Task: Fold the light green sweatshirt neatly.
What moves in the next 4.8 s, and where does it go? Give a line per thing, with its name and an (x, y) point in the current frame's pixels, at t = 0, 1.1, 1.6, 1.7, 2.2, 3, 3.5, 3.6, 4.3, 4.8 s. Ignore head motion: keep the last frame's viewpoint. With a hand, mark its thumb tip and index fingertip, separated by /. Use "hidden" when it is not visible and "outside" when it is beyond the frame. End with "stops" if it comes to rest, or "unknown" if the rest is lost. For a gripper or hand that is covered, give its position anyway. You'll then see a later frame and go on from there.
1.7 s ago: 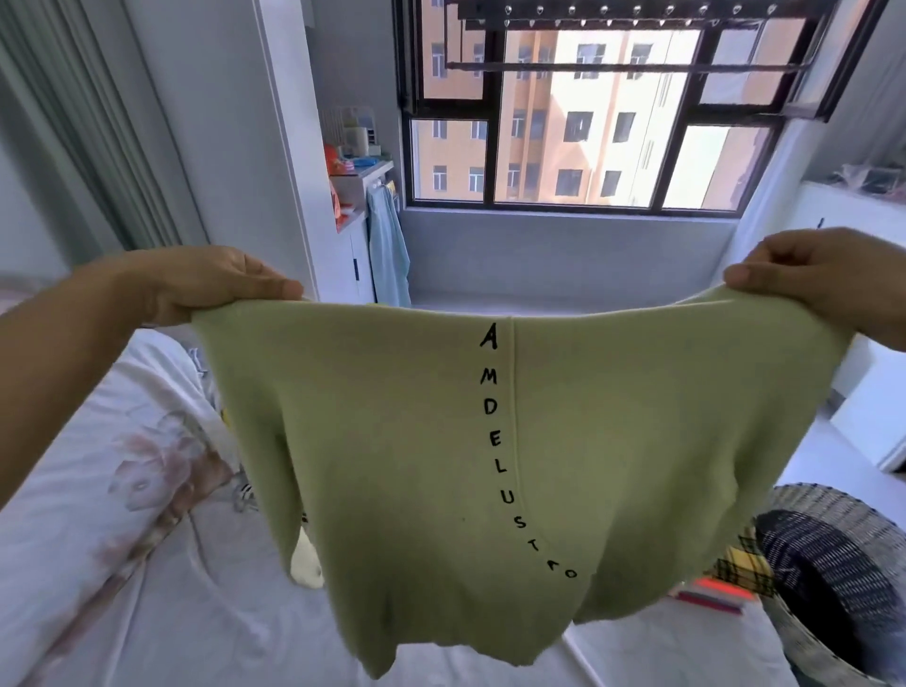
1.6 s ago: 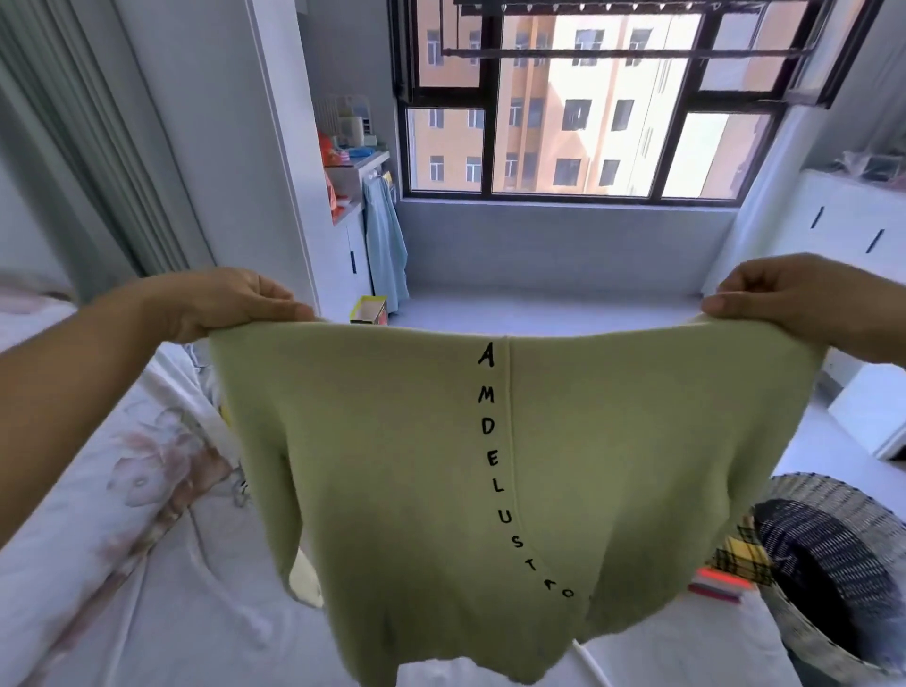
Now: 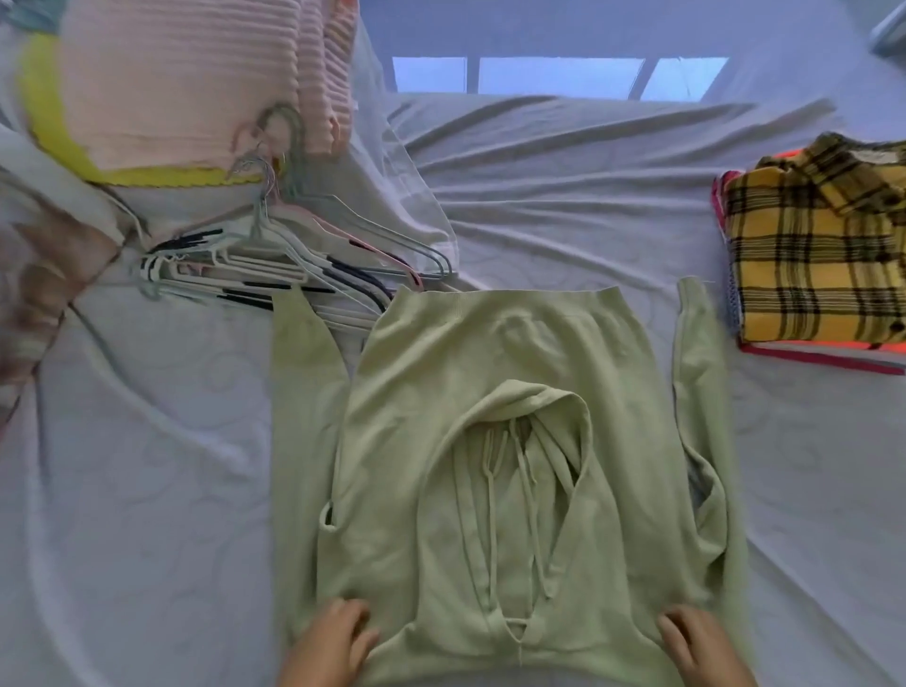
light green hooded sweatshirt: (507, 489) (512, 466) (519, 452) (517, 450) (513, 469) (518, 464) (518, 462) (520, 464) (516, 462) (517, 455)
left hand: (399, 625)/(384, 608) (423, 471)/(428, 461) (503, 428)/(480, 411) (493, 415)/(473, 394) (427, 485)/(392, 459) (484, 515)/(460, 472) (437, 602)/(416, 618) (433, 605)/(415, 612) (575, 536)/(539, 475) (554, 492)/(514, 463)
right hand: (655, 631)/(658, 628) (586, 460)/(600, 461) (543, 426)/(540, 420) (545, 410)/(541, 397) (597, 451)/(620, 461) (599, 459)/(606, 449) (462, 433)/(466, 423) (461, 434)/(470, 422) (565, 471)/(553, 456) (536, 452)/(534, 437)

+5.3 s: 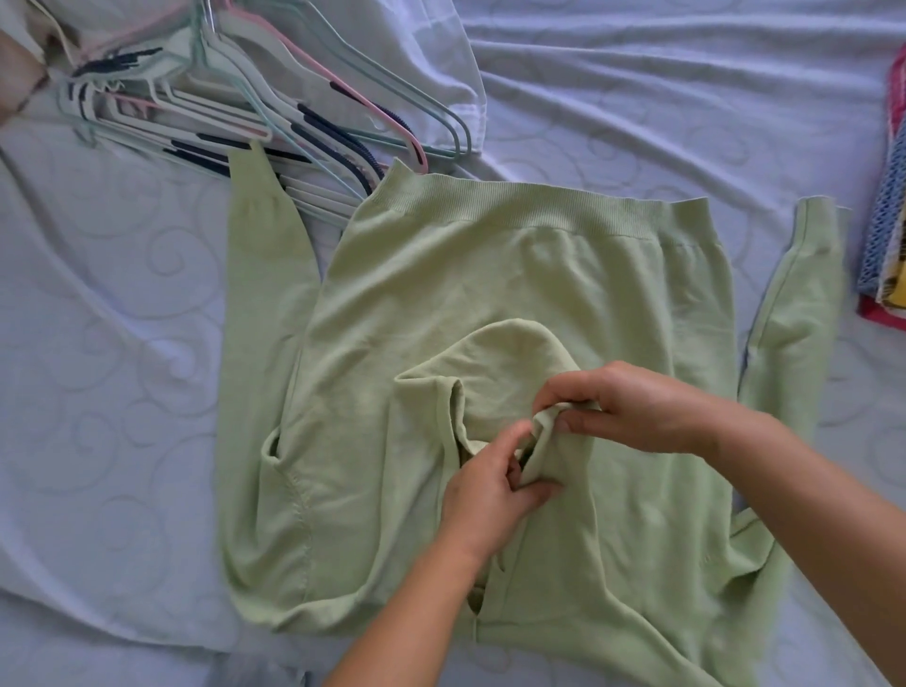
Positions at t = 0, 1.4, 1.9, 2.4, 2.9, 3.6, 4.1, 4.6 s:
light green hooded sweatshirt: (515, 411) (516, 412) (520, 411) (516, 408) (508, 413) (511, 419) (496, 420) (467, 412)
left hand: (569, 485)/(552, 430) (531, 485)/(524, 433) (477, 394)/(472, 379) (436, 542)/(427, 473) (387, 545)/(383, 543) (391, 538)/(372, 550) (358, 521)/(339, 515) (271, 485)/(265, 480)
right hand: (549, 418)/(529, 414) (594, 458)/(609, 441) (483, 454)/(471, 428) (448, 440)/(462, 387) (454, 470)/(455, 415) (435, 618)/(420, 568) (399, 528)/(412, 502) (329, 269)/(376, 253)

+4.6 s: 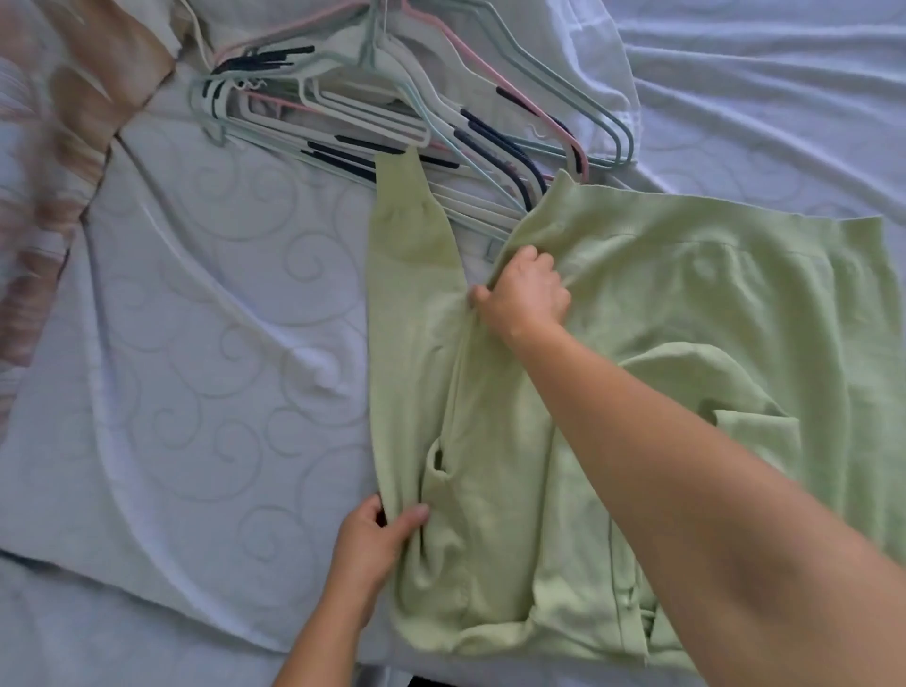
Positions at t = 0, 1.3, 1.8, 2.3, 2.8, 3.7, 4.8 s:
light green hooded sweatshirt: (644, 432) (803, 476) (778, 455) (793, 466) (773, 459) (748, 442) (864, 477)
left hand: (437, 501)/(414, 493) (608, 263)/(589, 245) (606, 427)/(594, 430) (670, 681)/(683, 659) (595, 663)/(573, 647) (638, 637)/(576, 562) (812, 237)/(811, 248)
right hand: (480, 279)/(522, 263) (699, 520)/(695, 506) (705, 497)/(718, 481) (626, 546)/(639, 522) (643, 508)/(620, 505) (641, 517)/(610, 468) outside

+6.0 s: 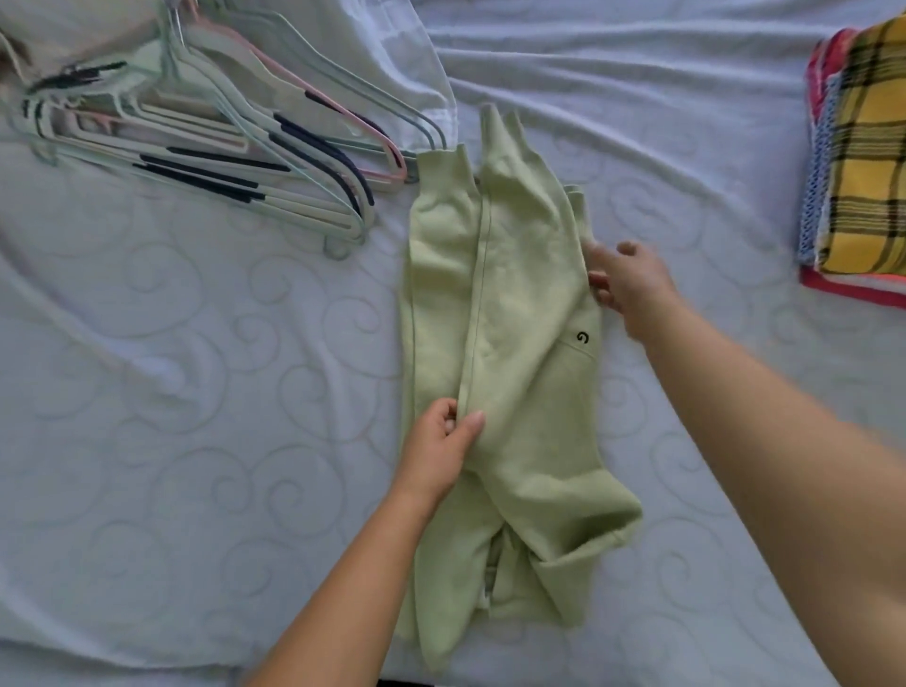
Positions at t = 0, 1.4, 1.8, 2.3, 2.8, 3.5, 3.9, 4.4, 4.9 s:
light green hooded sweatshirt: (503, 390) (502, 412) (521, 412) (508, 405) (510, 404) (511, 406) (511, 391) (513, 396) (540, 356)
left hand: (494, 408)/(483, 421) (489, 433)/(444, 433) (590, 514)/(582, 496) (581, 545)/(566, 522) (563, 506)/(567, 497) (548, 493)/(526, 498) (568, 459)/(534, 383) (459, 519)/(410, 507) (432, 342)/(450, 339)
right hand: (576, 237)/(602, 233) (567, 647)/(555, 642) outside outside/(582, 680) (584, 322)/(596, 320) (548, 248)/(589, 212) (544, 252)/(560, 211) (569, 464)/(594, 458) (639, 347)/(621, 330)

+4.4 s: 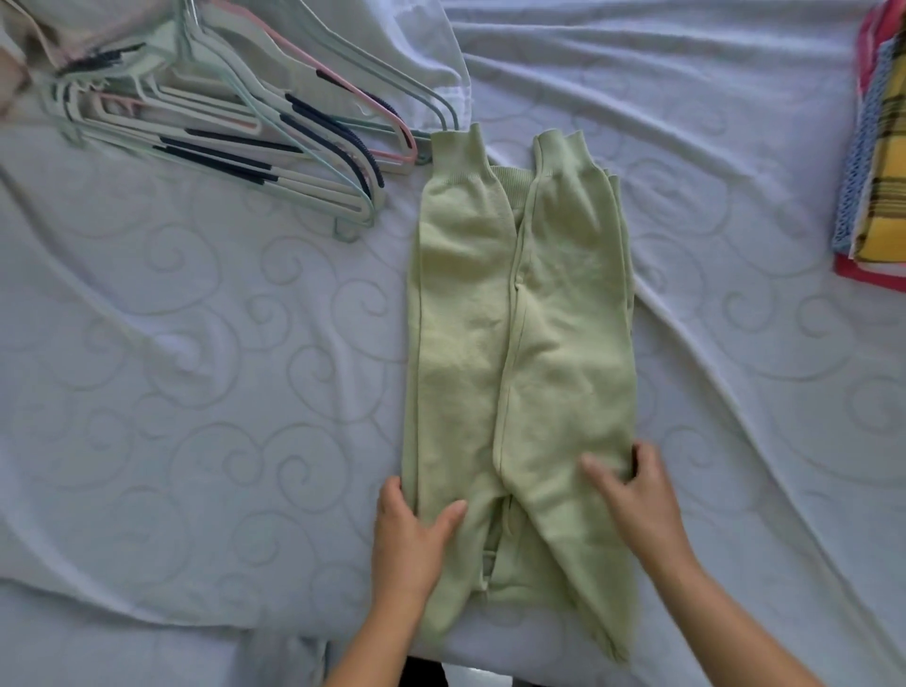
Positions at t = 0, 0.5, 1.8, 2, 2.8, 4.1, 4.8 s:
light green hooded sweatshirt: (520, 382) (542, 342) (523, 356) (510, 342) (505, 369) outside outside
left hand: (460, 503)/(413, 488) (428, 324)/(449, 322) (426, 330)/(421, 341) (407, 326)/(391, 340) (399, 363)/(413, 386) outside outside
right hand: (573, 453)/(600, 448) (649, 335)/(631, 317) (575, 276)/(593, 267) (601, 263)/(586, 272) (623, 343)/(591, 375) outside outside

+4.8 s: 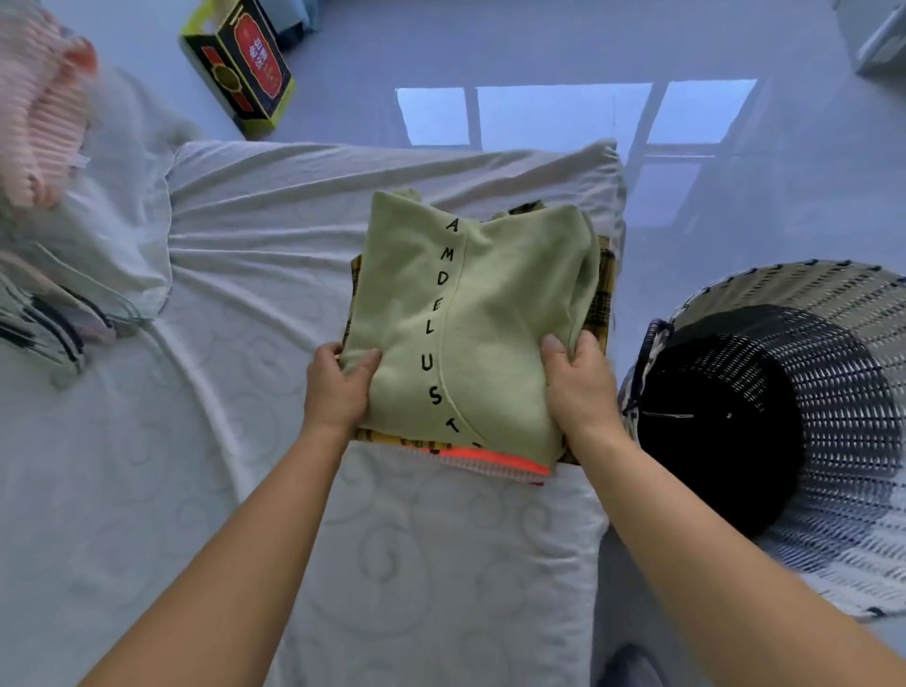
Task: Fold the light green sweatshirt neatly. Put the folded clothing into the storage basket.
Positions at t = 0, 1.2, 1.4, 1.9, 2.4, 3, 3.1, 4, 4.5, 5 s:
light green hooded sweatshirt: (470, 333) (468, 303) (475, 285) (719, 248) (877, 421) (734, 410) (714, 421) (700, 441) stops
yellow plaid shirt: (478, 347) (481, 318) (486, 296) (712, 233) (875, 417) (736, 403) (716, 415) (697, 435) (697, 435) hidden
left hand: (373, 343)/(344, 336) (379, 273)/(376, 320) (399, 246)/(393, 302) (640, 229)/(582, 214) (781, 383)/(756, 365) (674, 396)/(656, 365) (656, 411)/(640, 381) (681, 487)/(676, 466) (673, 356)/(679, 307) (434, 329)/(395, 309)
right hand: (546, 328)/(550, 336) (548, 323)/(549, 317) (552, 313)/(561, 304) (850, 284)/(821, 265) outside (781, 448)/(799, 434) (760, 462)/(778, 447) (721, 476)/(737, 470) (718, 433)/(722, 420) (513, 329)/(572, 317)

